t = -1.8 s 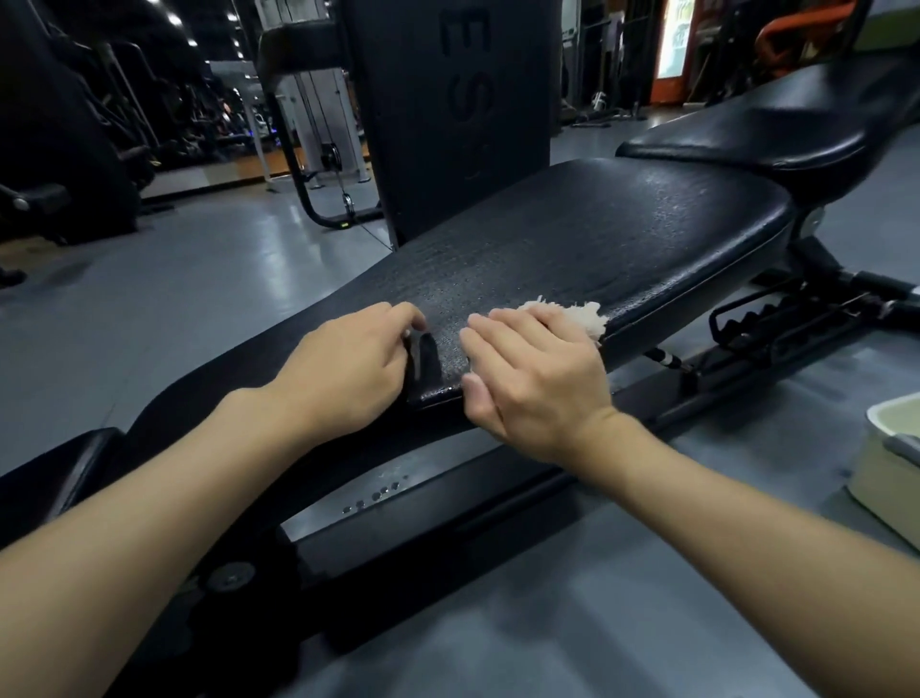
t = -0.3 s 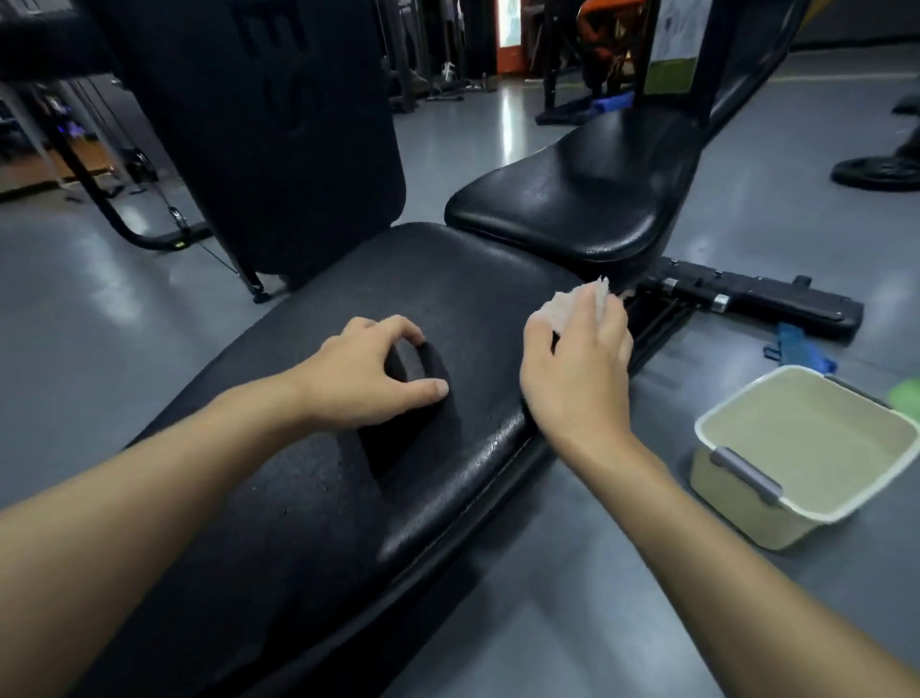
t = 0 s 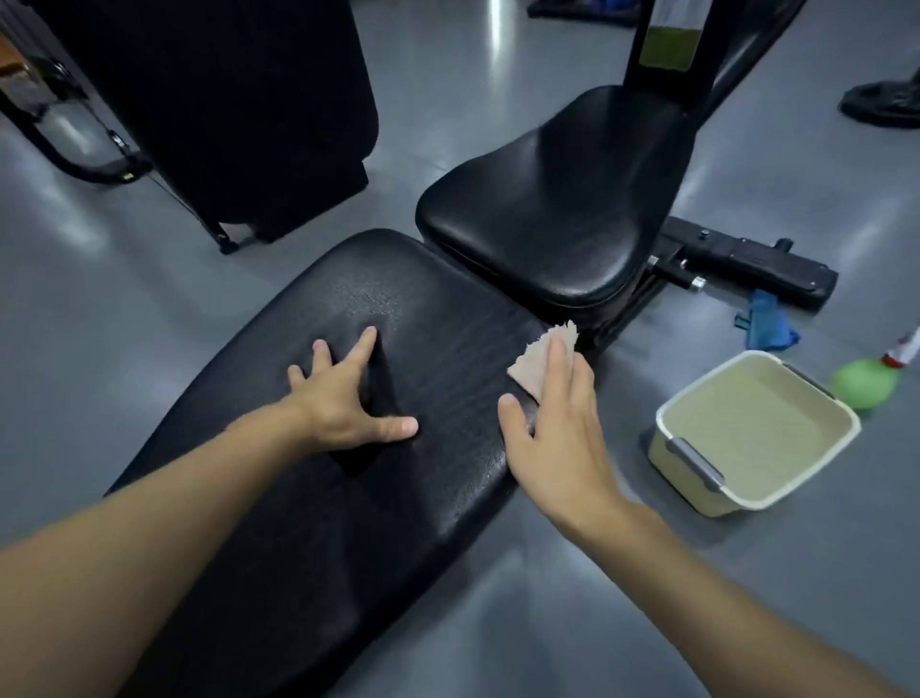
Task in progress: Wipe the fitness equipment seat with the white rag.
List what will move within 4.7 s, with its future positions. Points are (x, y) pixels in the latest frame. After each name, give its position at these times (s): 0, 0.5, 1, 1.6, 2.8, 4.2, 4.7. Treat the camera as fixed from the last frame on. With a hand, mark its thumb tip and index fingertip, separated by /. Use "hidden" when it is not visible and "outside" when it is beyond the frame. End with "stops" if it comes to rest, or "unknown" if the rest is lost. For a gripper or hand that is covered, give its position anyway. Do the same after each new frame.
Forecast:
white rag: (543, 363) (499, 315) (472, 294) (408, 250) (311, 286) (112, 484) (23, 590)
left hand: (420, 425)/(370, 327) (416, 428)/(367, 317) (376, 367)/(332, 275) (370, 369)/(330, 271) (266, 381)/(198, 352) (86, 639)/outside outside
right hand: (504, 393)/(548, 328) (489, 341)/(516, 281) (448, 308)/(489, 270) (410, 257)/(422, 253) (310, 277)/(340, 280) (69, 529)/(123, 508) (4, 608)/(59, 573)

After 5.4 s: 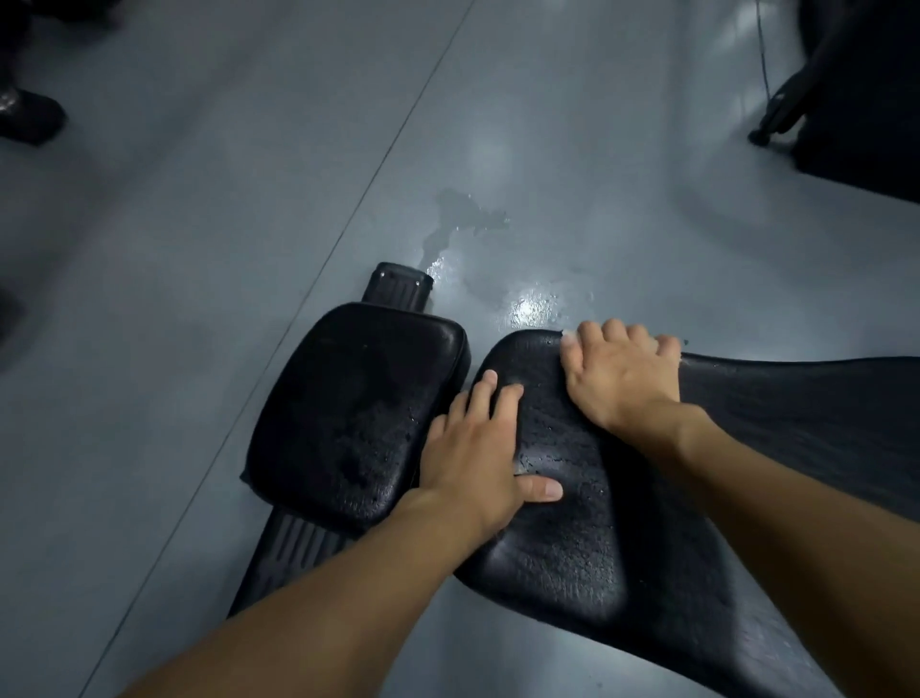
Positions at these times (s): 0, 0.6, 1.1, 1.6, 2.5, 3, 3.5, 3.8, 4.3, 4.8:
white rag: (569, 335) (490, 339) (468, 431) (440, 555) (381, 374) (350, 436) (362, 384) (372, 326) (303, 468) (331, 330)
left hand: (563, 480)/(517, 370) (393, 400)/(423, 377) (348, 458)/(406, 420) (328, 455)/(393, 429) (311, 470)/(330, 426) (300, 513)/(318, 427) (291, 514)/(303, 427) (291, 516)/(298, 422) (278, 504)/(264, 422) (280, 503)/(255, 419)
right hand: (572, 337)/(584, 348) (488, 341)/(493, 336) (442, 404)/(472, 388) (414, 571)/(415, 553) (374, 394)/(407, 350) (337, 462)/(366, 399) (358, 400)/(377, 352) (369, 344)/(393, 306) (291, 491)/(305, 429) (330, 342)/(345, 307)

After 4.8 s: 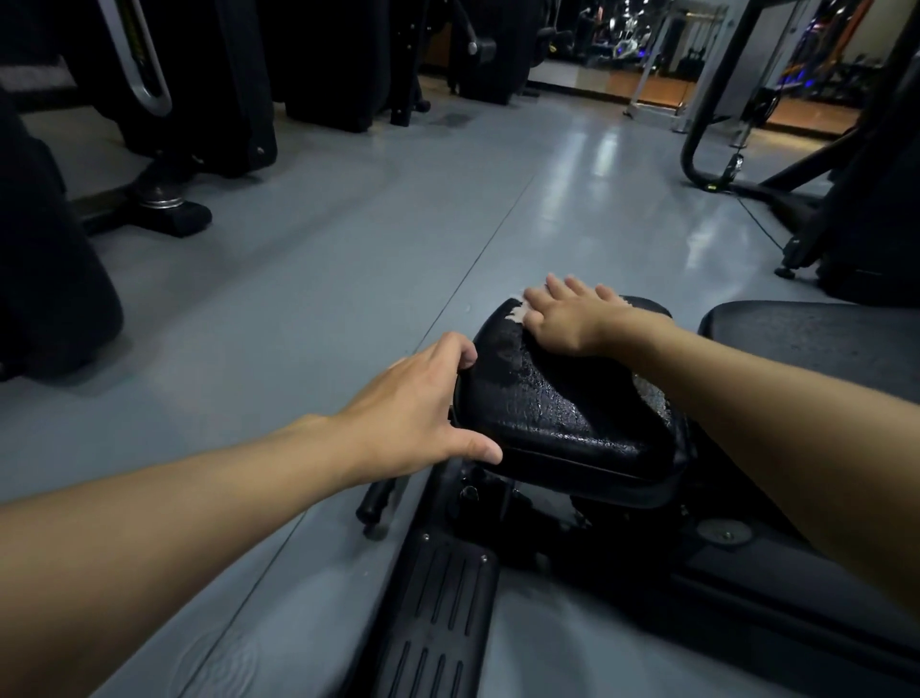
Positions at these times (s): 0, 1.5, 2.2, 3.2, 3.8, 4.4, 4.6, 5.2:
white rag: (519, 311) (488, 312) (493, 321) (567, 377) (632, 394) (626, 330) (614, 302) (589, 296)
left hand: (506, 453)/(478, 355) (506, 452)/(484, 320) (507, 458)/(469, 371) (511, 457)/(477, 373) (559, 422)/(547, 381) (549, 353)/(547, 341) (533, 354)/(543, 343) (515, 434)/(524, 358)
right hand: (529, 311)/(528, 296) (495, 315)/(492, 306) (470, 348)/(474, 317) (556, 398)/(557, 352) (604, 416)/(659, 377) (615, 343)/(646, 328) (612, 308)/(641, 294) (601, 288)/(607, 306)

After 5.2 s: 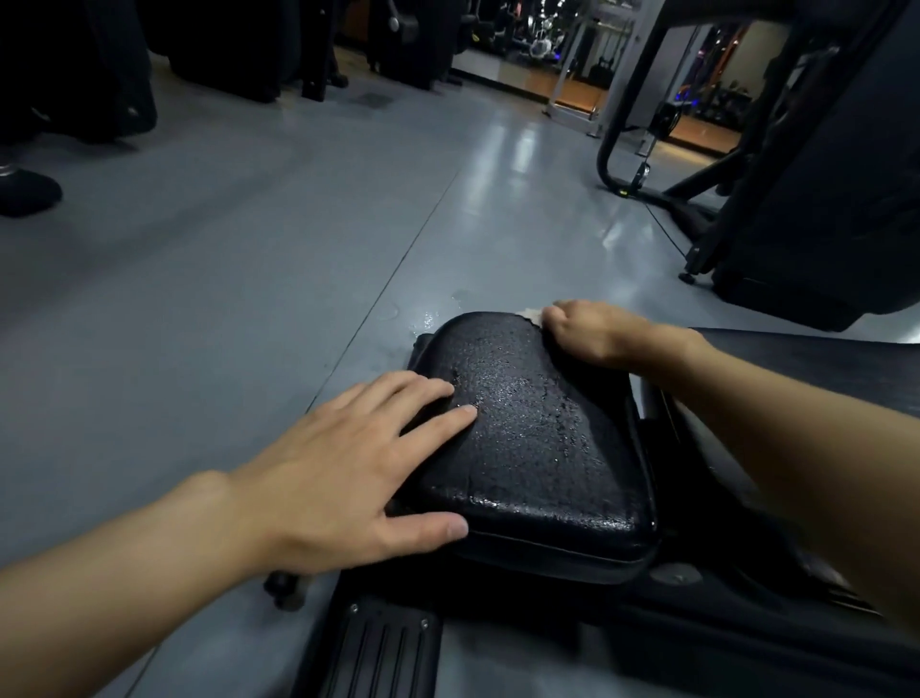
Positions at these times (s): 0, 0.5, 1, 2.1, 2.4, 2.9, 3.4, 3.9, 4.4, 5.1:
white rag: (533, 317) (428, 330) (440, 354) (437, 386) (452, 487) (585, 504) (625, 512) (658, 514) (548, 407) (693, 380)
left hand: (468, 515)/(472, 404) (470, 455)/(459, 394) (431, 312)/(455, 326) (439, 395)/(413, 369) (454, 528)/(434, 431) (560, 564)/(596, 458) (605, 568)/(634, 462) (665, 550)/(668, 451) (474, 374)/(502, 343) (626, 380)/(645, 372)
right hand: (548, 311)/(551, 327) (440, 317)/(437, 328) (451, 369)/(446, 329) (529, 378)/(532, 338) (578, 400)/(561, 391) (677, 415)/(652, 392) (717, 386)/(669, 356) (708, 396)/(668, 363) (547, 432)/(552, 378) (687, 415)/(697, 363)

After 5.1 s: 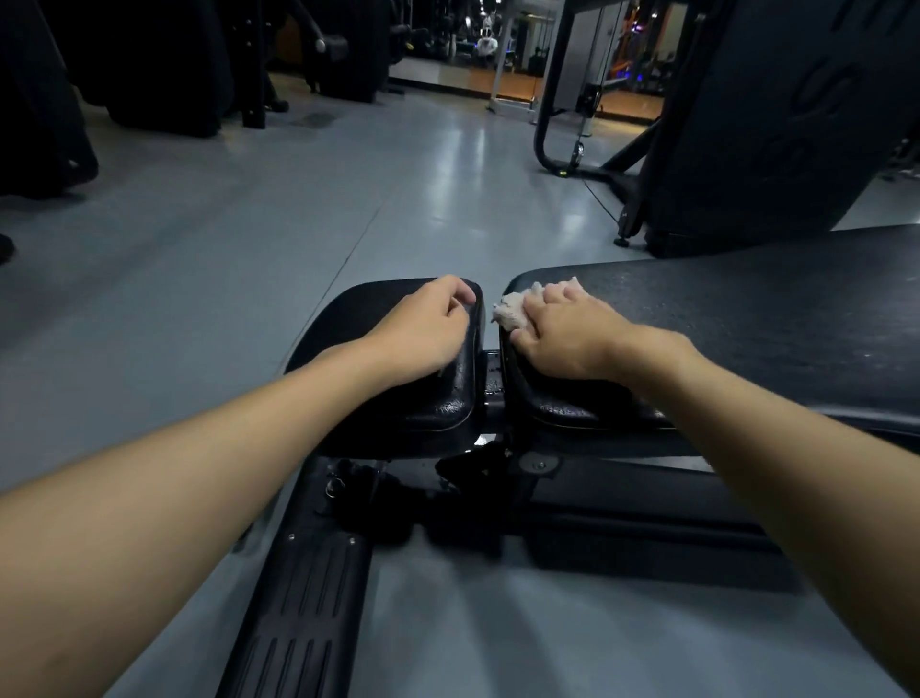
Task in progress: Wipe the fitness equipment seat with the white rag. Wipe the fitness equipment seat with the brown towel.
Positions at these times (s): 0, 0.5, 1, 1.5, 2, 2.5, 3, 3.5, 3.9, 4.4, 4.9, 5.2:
white rag: (523, 305) (551, 185) hidden hidden hidden hidden hidden hidden hidden hidden hidden hidden
left hand: (455, 309)/(476, 303) (555, 166)/(554, 189) outside unknown
right hand: (516, 332)/(533, 294) (578, 175)/(525, 169) outside unknown

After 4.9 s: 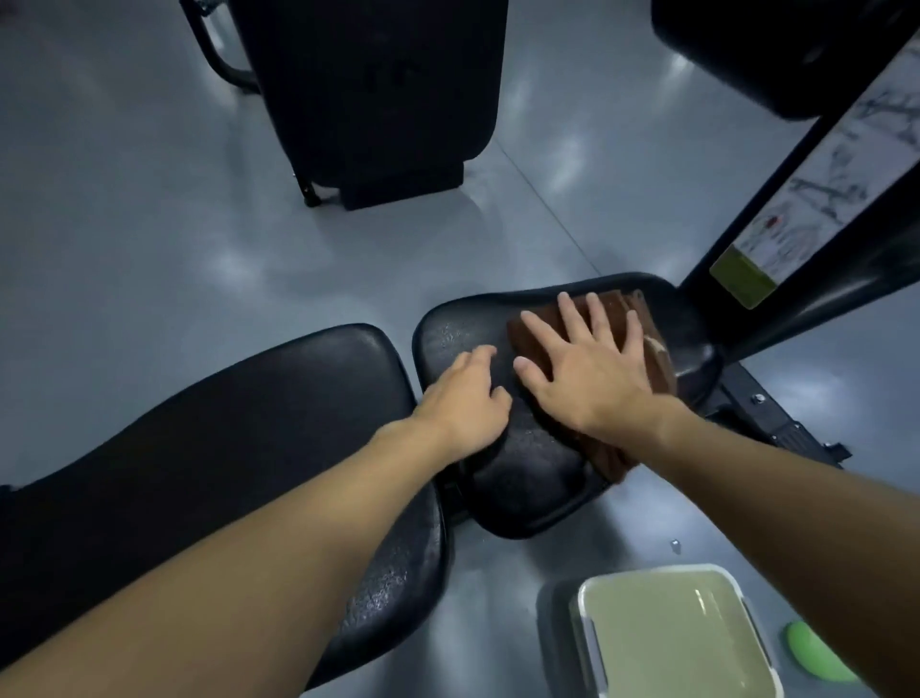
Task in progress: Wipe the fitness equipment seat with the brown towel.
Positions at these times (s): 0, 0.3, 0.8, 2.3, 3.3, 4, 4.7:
brown towel: (604, 367) (613, 354) (659, 377) (656, 362) (635, 389) (604, 345) (571, 351)
left hand: (500, 390)/(492, 352) (513, 375)/(512, 359) (572, 420)/(558, 372) (536, 448)/(533, 382) (501, 447)/(500, 380) (497, 440)/(500, 384) (467, 463)/(451, 374)
right hand: (522, 357)/(530, 308) (536, 348)/(532, 309) (603, 365)/(602, 323) (590, 338)/(585, 305) (576, 404)/(569, 355) (527, 342)/(522, 308) (491, 348)/(486, 314)

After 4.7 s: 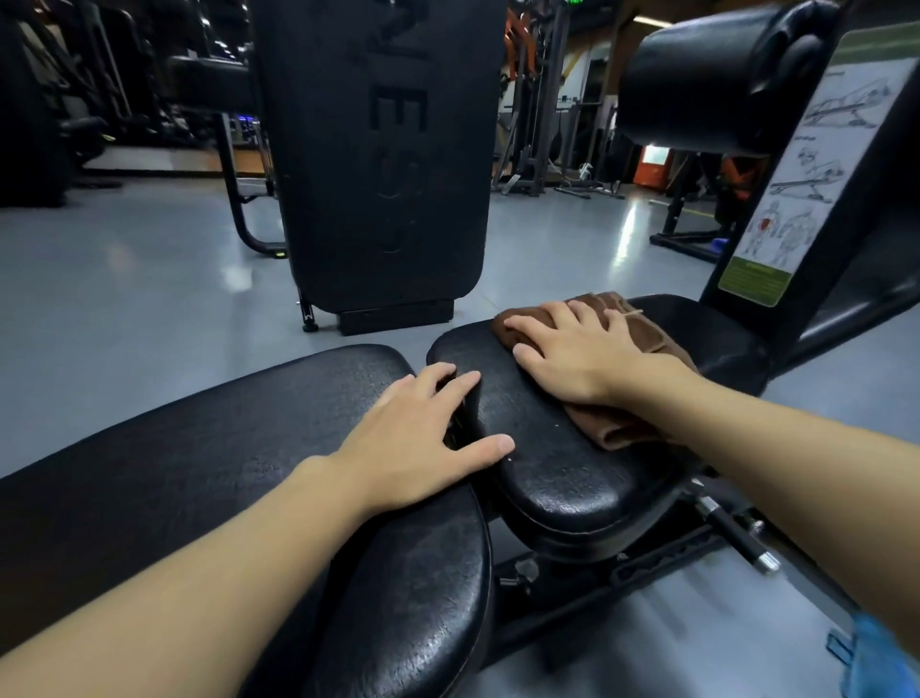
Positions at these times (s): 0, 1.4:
brown towel: (601, 360) (514, 345)
left hand: (509, 439)/(477, 365) (458, 422)/(446, 370)
right hand: (519, 341)/(509, 321) (450, 334)/(442, 321)

